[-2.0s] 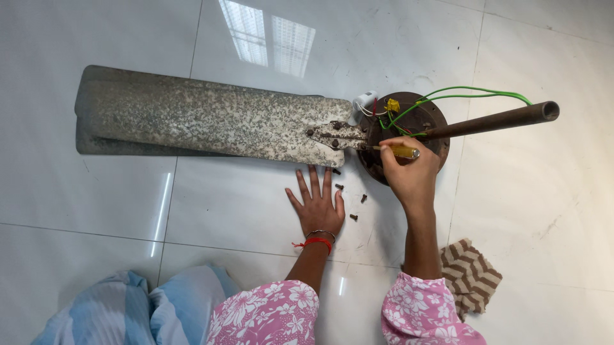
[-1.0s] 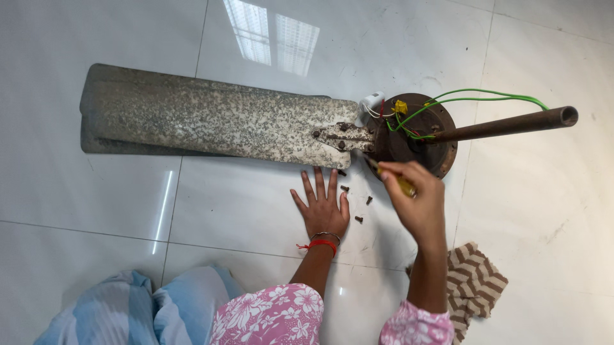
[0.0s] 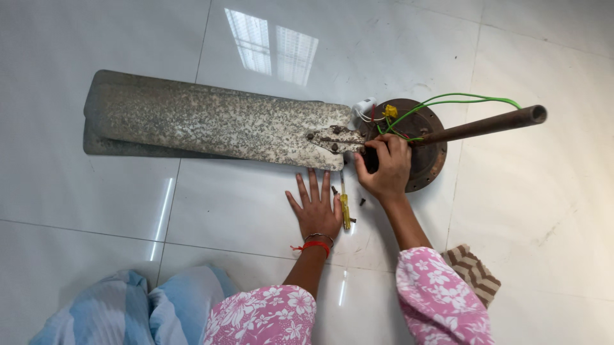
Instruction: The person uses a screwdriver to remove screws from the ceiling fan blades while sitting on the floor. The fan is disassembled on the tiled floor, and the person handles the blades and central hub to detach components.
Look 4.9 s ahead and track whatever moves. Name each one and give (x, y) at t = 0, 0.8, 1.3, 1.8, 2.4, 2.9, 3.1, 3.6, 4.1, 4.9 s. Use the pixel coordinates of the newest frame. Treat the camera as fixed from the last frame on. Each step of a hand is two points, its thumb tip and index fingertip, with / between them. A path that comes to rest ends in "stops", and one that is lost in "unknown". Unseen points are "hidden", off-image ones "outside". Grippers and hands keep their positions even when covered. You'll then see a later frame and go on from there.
brown fan motor with downrod and wires: (405, 144) (415, 151) (413, 149) (413, 147) (417, 146) (415, 145) (415, 146) (416, 144) (415, 146) (425, 146)
left hand: (336, 195)/(325, 170) (319, 170)/(327, 144) (314, 166)/(327, 143) (309, 166)/(331, 143) (312, 168)/(339, 145) (311, 169)/(340, 148) (311, 170)/(340, 149) (311, 170)/(340, 148) (309, 172)/(340, 150) (314, 173)/(342, 150)
right hand: (360, 152)/(369, 145) (363, 150)/(375, 148) (364, 153)/(376, 149) (364, 151)/(375, 149) (366, 145)/(377, 145) (370, 150)/(378, 143) (367, 145)/(377, 144) (370, 142)/(378, 142) (367, 146)/(379, 144) (374, 145)/(383, 142)

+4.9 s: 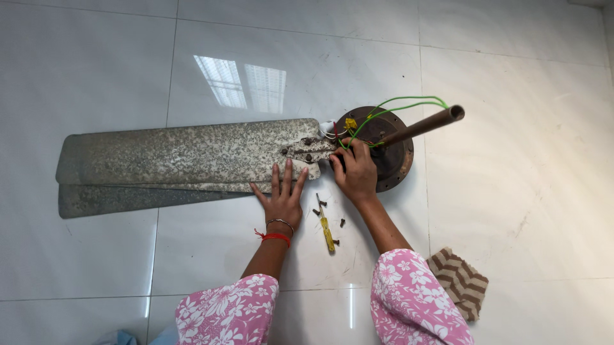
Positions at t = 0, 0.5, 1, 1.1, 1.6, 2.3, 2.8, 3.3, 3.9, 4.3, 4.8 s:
brown fan motor with downrod and wires: (374, 149) (372, 150) (371, 149) (372, 150) (373, 150) (373, 150) (371, 150) (371, 156) (376, 163) stops
small dark screw: hidden hidden hidden hidden hidden hidden hidden hidden (336, 195) (325, 215) (325, 215)
left hand: (286, 194)/(307, 168) (286, 195)/(307, 171) (285, 196)/(307, 171) (286, 196)/(306, 171) (286, 196)/(306, 171) (285, 197)/(305, 171) (285, 197)/(304, 170) (306, 192)/(309, 163) (300, 179)/(308, 153) stops
right hand: (331, 157)/(338, 153) (332, 157)/(339, 152) (331, 158)/(338, 155) (333, 158)/(337, 154) (334, 158)/(335, 154) (329, 158)/(341, 156) (335, 154)/(338, 149) (336, 158)/(343, 158) (330, 188)/(339, 186) (318, 220)/(331, 216) (329, 220)/(324, 212)

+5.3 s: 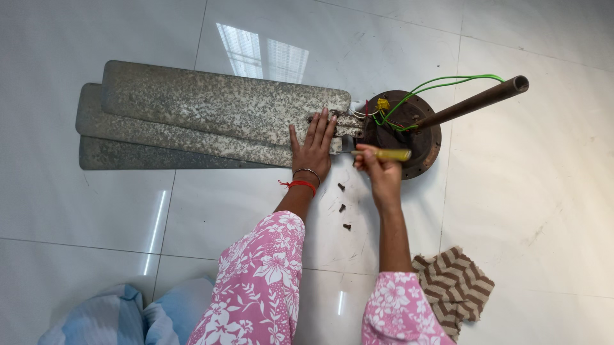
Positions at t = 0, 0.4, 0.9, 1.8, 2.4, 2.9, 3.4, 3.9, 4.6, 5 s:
yellow-handled screwdriver: (386, 153) (391, 97) (391, 99) (391, 103) (377, 96) (390, 93) (393, 93) (392, 92) (386, 91) (385, 93)
right hand: (364, 151)/(358, 147) (372, 104)/(381, 100) (373, 104)/(383, 102) (375, 103)/(381, 101) (365, 104)/(375, 101) (372, 104)/(369, 106) (373, 100)/(377, 99) (375, 99)/(378, 96) (371, 106)/(371, 99) (376, 108)/(368, 108)

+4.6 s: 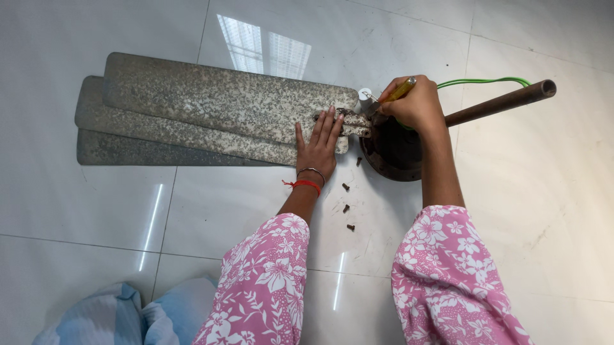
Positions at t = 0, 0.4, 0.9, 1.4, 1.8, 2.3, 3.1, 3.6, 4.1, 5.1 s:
yellow-handled screwdriver: (396, 93) (396, 94) (397, 100) (386, 131) (337, 194) (333, 192) stops
right hand: (381, 109)/(381, 102) (387, 111)/(378, 110) (379, 105)/(380, 100) (377, 135)/(364, 126) (344, 195)/(336, 181) (364, 114)/(377, 117) (364, 117)/(375, 119) (369, 120)/(377, 121) (368, 117)/(378, 116) (367, 114)/(375, 111)

